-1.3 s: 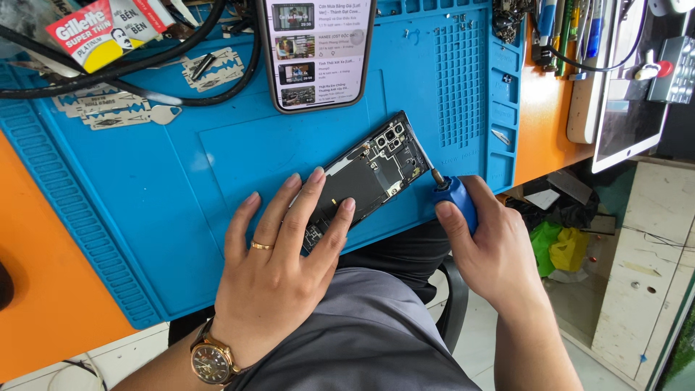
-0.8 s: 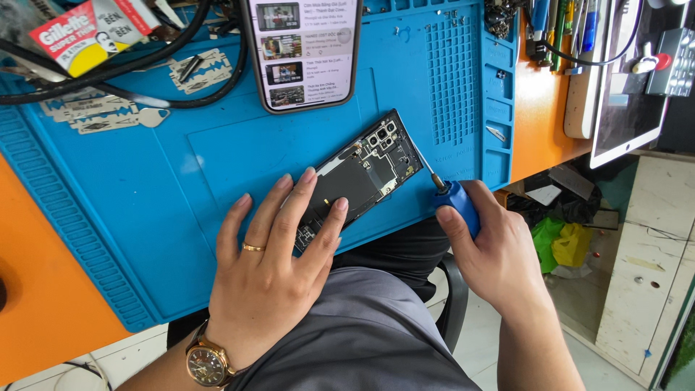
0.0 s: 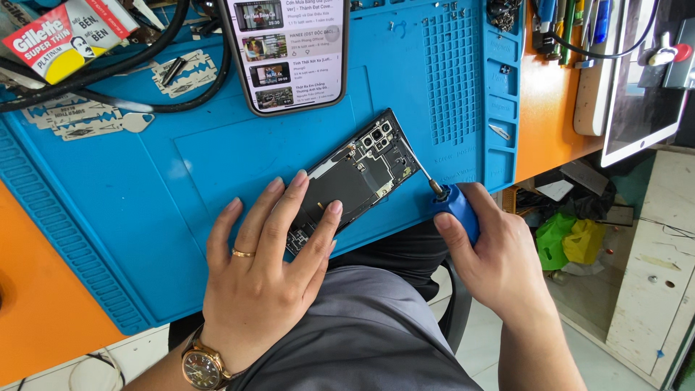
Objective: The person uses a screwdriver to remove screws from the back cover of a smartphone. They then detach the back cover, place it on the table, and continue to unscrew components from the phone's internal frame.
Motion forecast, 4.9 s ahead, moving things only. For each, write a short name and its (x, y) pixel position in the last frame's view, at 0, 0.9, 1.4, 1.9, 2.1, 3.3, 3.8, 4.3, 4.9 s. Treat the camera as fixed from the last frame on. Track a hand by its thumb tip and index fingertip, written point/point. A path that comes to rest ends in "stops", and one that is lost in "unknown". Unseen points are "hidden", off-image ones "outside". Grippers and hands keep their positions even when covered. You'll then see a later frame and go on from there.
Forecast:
blue-handled electric screwdriver tool: (454, 209) (457, 219) (463, 238) (440, 291) (441, 318) (346, 329) (396, 305) (448, 199) (449, 201)
right hand: (441, 221)/(448, 206) (466, 237)/(445, 215) (473, 256)/(442, 223) (445, 328)/(420, 269) (433, 358)/(412, 294) (355, 365)/(319, 305) (406, 333)/(376, 277) (434, 213)/(457, 185) (436, 214)/(453, 193)

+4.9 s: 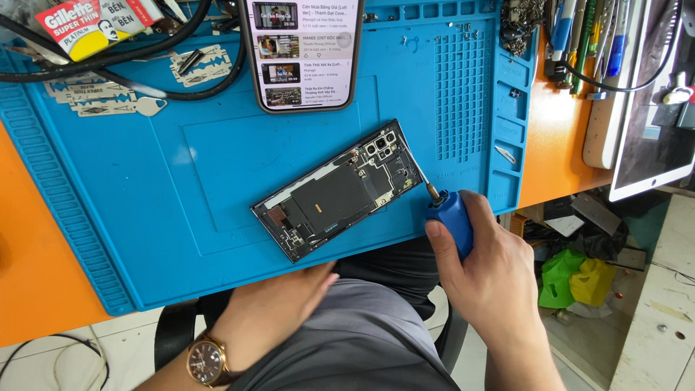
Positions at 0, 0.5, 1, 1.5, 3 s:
blue-handled electric screwdriver tool: (448, 218) (448, 210) (445, 211) (444, 207) (490, 190)
left hand: (332, 287)/(325, 286) (279, 247)/(268, 281) (334, 305)/(347, 275) (320, 272)/(322, 239) (302, 250)/(314, 223)
right hand: (434, 229)/(454, 211) (432, 221)/(450, 196) (430, 221)/(448, 202) (429, 217)/(448, 200) (468, 209)/(508, 179)

